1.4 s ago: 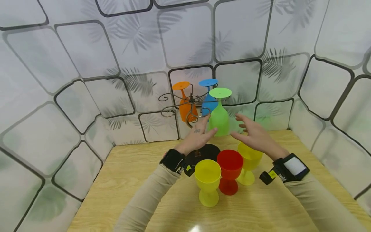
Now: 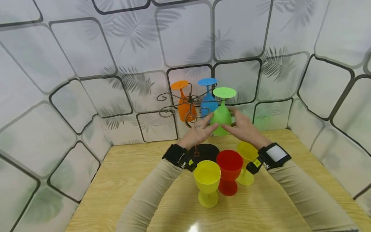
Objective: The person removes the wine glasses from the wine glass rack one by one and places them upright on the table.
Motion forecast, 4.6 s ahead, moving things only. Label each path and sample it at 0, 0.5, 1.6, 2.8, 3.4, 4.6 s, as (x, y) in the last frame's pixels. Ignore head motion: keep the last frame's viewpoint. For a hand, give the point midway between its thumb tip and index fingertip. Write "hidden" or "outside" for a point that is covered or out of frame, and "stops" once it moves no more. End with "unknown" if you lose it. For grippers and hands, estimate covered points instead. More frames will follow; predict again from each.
green plastic wine glass: (222, 115) (224, 117) (214, 118) (216, 115) (217, 114) (225, 115)
right hand: (225, 116) (226, 119) (218, 119) (219, 116) (220, 115) (228, 116)

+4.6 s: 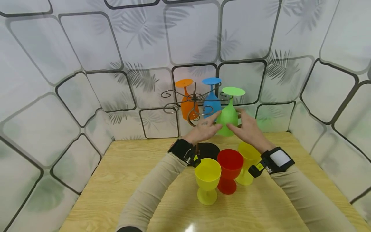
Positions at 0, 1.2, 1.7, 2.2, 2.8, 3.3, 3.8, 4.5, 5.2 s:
green plastic wine glass: (229, 115) (232, 120) (233, 119) (234, 121) (235, 123) (239, 125) (248, 128) (262, 132) (272, 141)
left hand: (221, 116) (226, 126) (227, 126) (228, 126) (229, 125) (231, 126) (230, 127) (235, 127) (249, 137)
right hand: (231, 116) (235, 123) (239, 122) (239, 130) (236, 132) (238, 134) (245, 132) (262, 136) (274, 141)

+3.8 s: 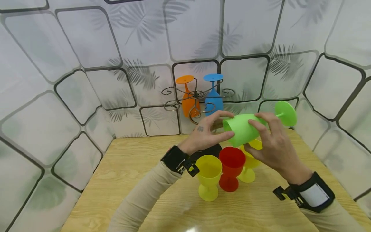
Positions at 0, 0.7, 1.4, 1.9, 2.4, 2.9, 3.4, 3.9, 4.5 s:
green plastic wine glass: (250, 126) (265, 131) (276, 141) (280, 153) (277, 163) (274, 169) (269, 174) (268, 177) (267, 179)
left hand: (232, 126) (238, 125) (252, 136) (259, 147) (262, 156) (262, 161) (261, 165) (261, 168) (261, 173)
right hand: (248, 131) (265, 135) (277, 140) (282, 149) (280, 160) (277, 166) (273, 169) (272, 173) (270, 175)

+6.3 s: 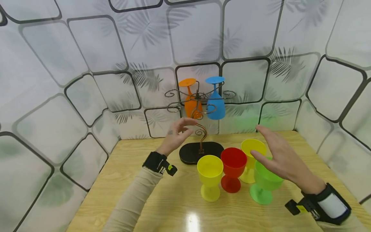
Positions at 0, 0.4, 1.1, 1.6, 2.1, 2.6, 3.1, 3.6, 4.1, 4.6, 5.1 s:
orange plastic wine glass: (192, 103) (192, 103) (192, 103) (192, 103) (194, 101) (196, 101) (198, 100) (198, 102) (195, 103) (186, 106) (182, 107)
left hand: (195, 126) (184, 115) (185, 107) (189, 104) (193, 101) (194, 100) (197, 101) (195, 103) (192, 105) (183, 111) (181, 107)
right hand: (252, 139) (246, 135) (236, 142) (232, 148) (236, 150) (236, 150) (240, 147) (240, 149) stops

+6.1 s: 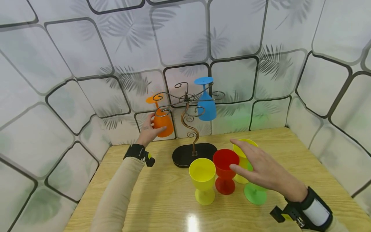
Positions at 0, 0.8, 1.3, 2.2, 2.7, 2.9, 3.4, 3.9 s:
orange plastic wine glass: (162, 120) (170, 133) (179, 137) (175, 144) (178, 143) (183, 140) (199, 140) (208, 143)
left hand: (161, 119) (170, 134) (178, 137) (175, 144) (177, 143) (182, 141) (196, 137) (204, 139)

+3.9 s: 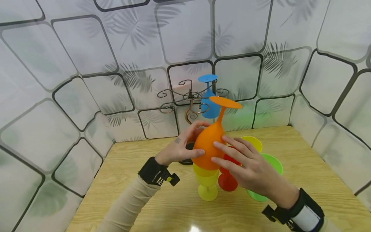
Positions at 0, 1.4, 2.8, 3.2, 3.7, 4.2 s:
orange plastic wine glass: (212, 140) (223, 148) (227, 157) (229, 166) (232, 172) (234, 179)
left hand: (208, 136) (208, 140) (213, 143) (216, 150) (222, 161) (226, 171)
right hand: (218, 162) (221, 158) (233, 153) (236, 159) (238, 168) (238, 175)

